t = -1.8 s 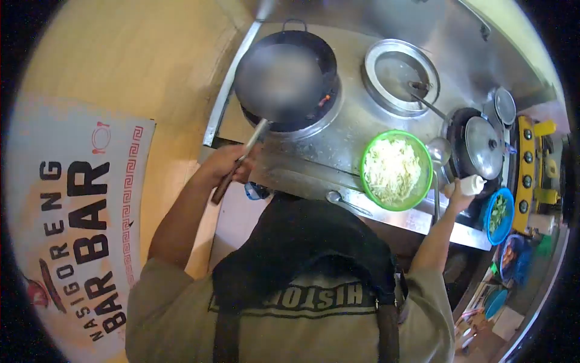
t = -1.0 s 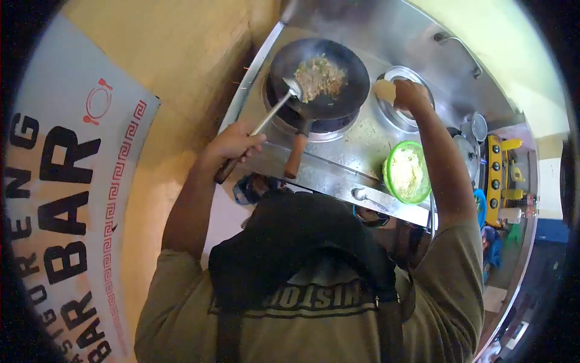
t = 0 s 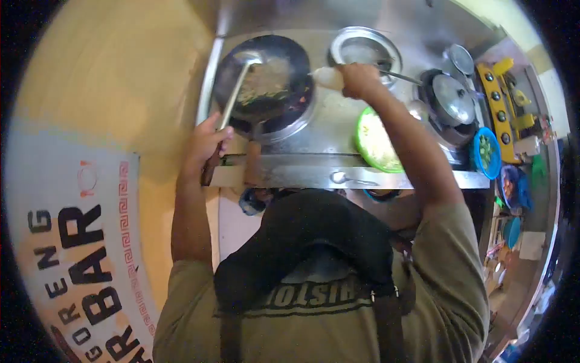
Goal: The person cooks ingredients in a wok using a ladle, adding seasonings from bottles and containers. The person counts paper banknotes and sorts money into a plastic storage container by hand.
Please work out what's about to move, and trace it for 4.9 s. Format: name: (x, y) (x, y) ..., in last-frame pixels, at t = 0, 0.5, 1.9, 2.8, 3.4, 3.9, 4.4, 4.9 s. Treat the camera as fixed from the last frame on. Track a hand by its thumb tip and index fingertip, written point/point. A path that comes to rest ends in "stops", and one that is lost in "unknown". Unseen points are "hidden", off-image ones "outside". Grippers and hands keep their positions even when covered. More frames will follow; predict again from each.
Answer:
black wok with wooden handle: (263, 80) (263, 80) (251, 98) (258, 93) (266, 79) stops
metal wok spatula with wooden grip: (230, 107) (268, 90) (283, 119) (291, 118) (280, 90) (271, 100) (285, 100) (276, 86)
white squeeze bottle: (332, 78) (462, 139) (451, 144) stops
left hand: (231, 128)/(221, 112) (276, 104)/(276, 107) (262, 175)/(261, 182) (247, 164)/(250, 170) (260, 155)/(261, 156) (265, 192)/(273, 195) (287, 188)/(285, 192) (310, 182)/(302, 180)
right hand: (350, 88)/(344, 70) (447, 140)/(454, 135) (325, 148)/(320, 133) (338, 147)/(324, 126) (315, 115)/(310, 104) (304, 116)/(297, 104) (322, 122)/(312, 105) (310, 106)/(301, 90)

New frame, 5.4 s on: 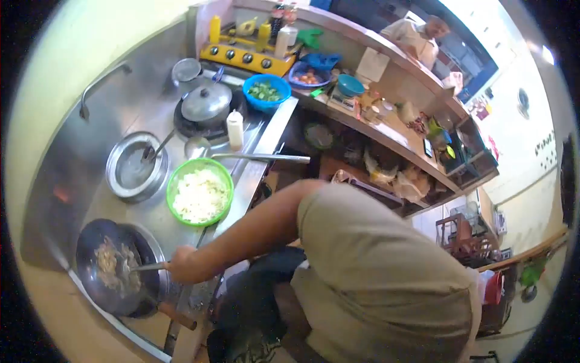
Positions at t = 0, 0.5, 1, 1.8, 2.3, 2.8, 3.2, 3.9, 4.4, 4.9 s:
metal wok spatula with wooden grip: (152, 267) (159, 279) hidden hidden hidden hidden hidden hidden hidden hidden
dark wooden chair: (362, 186) (362, 186) (378, 188) (353, 184) (336, 192) (357, 180) hidden hidden hidden hidden
folded banknote: hidden hidden hidden hidden (430, 72) (430, 72) (430, 72) (430, 73) (432, 117) (433, 158)
left hand: (182, 291)/(181, 291) (212, 277)/(209, 276) (282, 247)/(275, 246) (336, 172)/(321, 165) (325, 174)/(311, 171) (360, 162)/(357, 149) (402, 138)/(400, 128) (396, 145)/(391, 134) (416, 138)/(408, 134) (437, 158)/(435, 157)
right hand: (184, 273)/(164, 264) (176, 276)/(166, 264) (395, 200)/(402, 191) (387, 205)/(381, 199) (411, 226)/(408, 233) (454, 106)/(456, 103) (442, 99)/(442, 93) (430, 74)/(432, 75) (435, 121)/(437, 120) (457, 174)/(456, 174)

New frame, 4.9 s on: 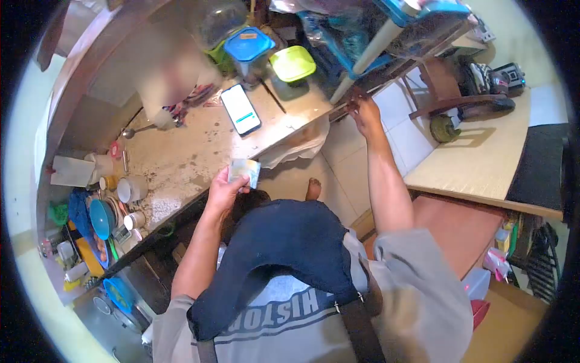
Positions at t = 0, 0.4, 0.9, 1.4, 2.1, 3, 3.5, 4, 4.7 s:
folded banknote: (244, 172) (290, 168) (344, 138) hidden hidden hidden hidden hidden hidden
clear plastic cash drawer: hidden (349, 86) (364, 92) hidden hidden hidden hidden hidden hidden
left hand: (249, 173)/(247, 166) (295, 170)/(292, 162) (345, 141)/(343, 133) (337, 161)/(321, 142) outside outside outside outside outside
right hand: (352, 91)/(350, 89) (349, 69)/(345, 69) (387, 112)/(374, 116) (356, 96)/(350, 87) (230, 316)/(222, 309) outside outside outside outside

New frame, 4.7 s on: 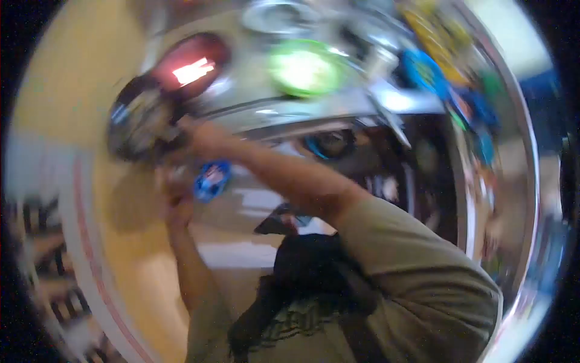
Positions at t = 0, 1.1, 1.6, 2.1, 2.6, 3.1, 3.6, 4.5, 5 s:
folded banknote: hidden hidden hidden (454, 317) (459, 299) (463, 300) stops
clear plastic cash drawer: hidden (462, 327) (463, 327) (472, 333) stops
left hand: (179, 190)/(178, 182) (428, 267)/(426, 258) (459, 278)/(458, 271) (455, 317)/(454, 316) (461, 299)/(462, 295) (459, 309)/(462, 306) (456, 326)/(453, 326) stops
right hand: (186, 153)/(187, 131) (454, 324)/(452, 327) (451, 328)/(449, 329) (456, 326)/(456, 325) (458, 314)/(460, 314) (456, 323)/(458, 322) (455, 331)/(454, 328) stops

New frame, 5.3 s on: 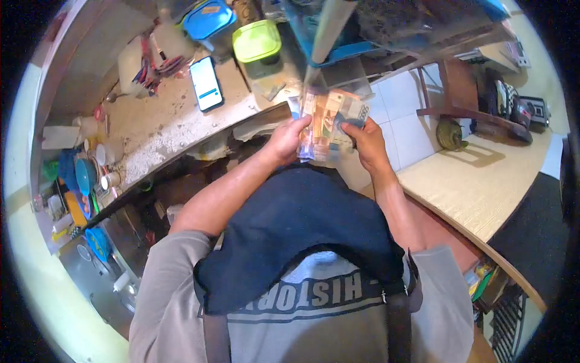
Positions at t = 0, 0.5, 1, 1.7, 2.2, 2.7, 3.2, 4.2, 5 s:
stack of mixed banknotes: (331, 123) (235, 140) (170, 140) (161, 131) (164, 123) (167, 120) (164, 124) (159, 127) (171, 105)
left hand: (311, 117)/(320, 117) (219, 139)/(227, 131) (164, 142)/(166, 134) (148, 130)/(149, 124) (151, 126)/(153, 122) (155, 126)/(155, 120) (153, 130)/(155, 122) (150, 124)/(152, 119) (138, 131)/(142, 129)
right hand: (345, 122)/(343, 114) (242, 137)/(241, 128) (172, 135)/(174, 126) (160, 127)/(160, 120) (163, 119)/(163, 113) (167, 116)/(168, 111) (165, 119)/(167, 111) (151, 124)/(151, 118) (169, 102)/(172, 97)

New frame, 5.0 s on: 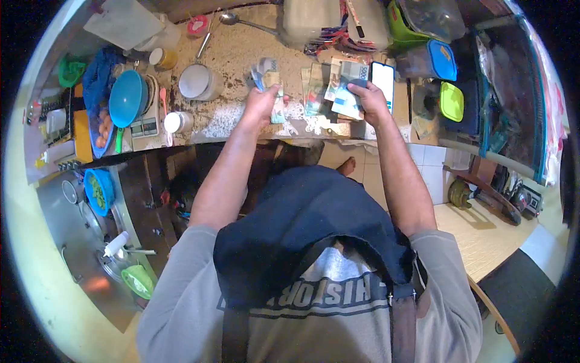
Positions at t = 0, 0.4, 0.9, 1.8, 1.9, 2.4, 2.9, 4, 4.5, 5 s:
stack of mixed banknotes: (347, 87) (350, 92) (362, 110) (360, 103) (354, 99) (338, 97) (332, 107) (327, 116) (326, 114) (322, 113)
left hand: (278, 84)/(281, 84) (267, 73)/(251, 64) (317, 98)/(307, 87) (254, 74)/(256, 76) (253, 80)/(249, 76) (321, 93)/(326, 93) (322, 98)/(324, 93) (326, 113)/(329, 105) (319, 107)/(324, 102) (309, 102)/(312, 96)
right hand: (349, 84)/(350, 80) (353, 90)/(353, 83) (367, 108)/(366, 98) (366, 102)/(364, 91) (361, 97)/(358, 86) (341, 96)/(340, 86) (339, 102)/(338, 94) (336, 113)/(342, 105) (337, 112)/(341, 103) (336, 106)/(337, 102)

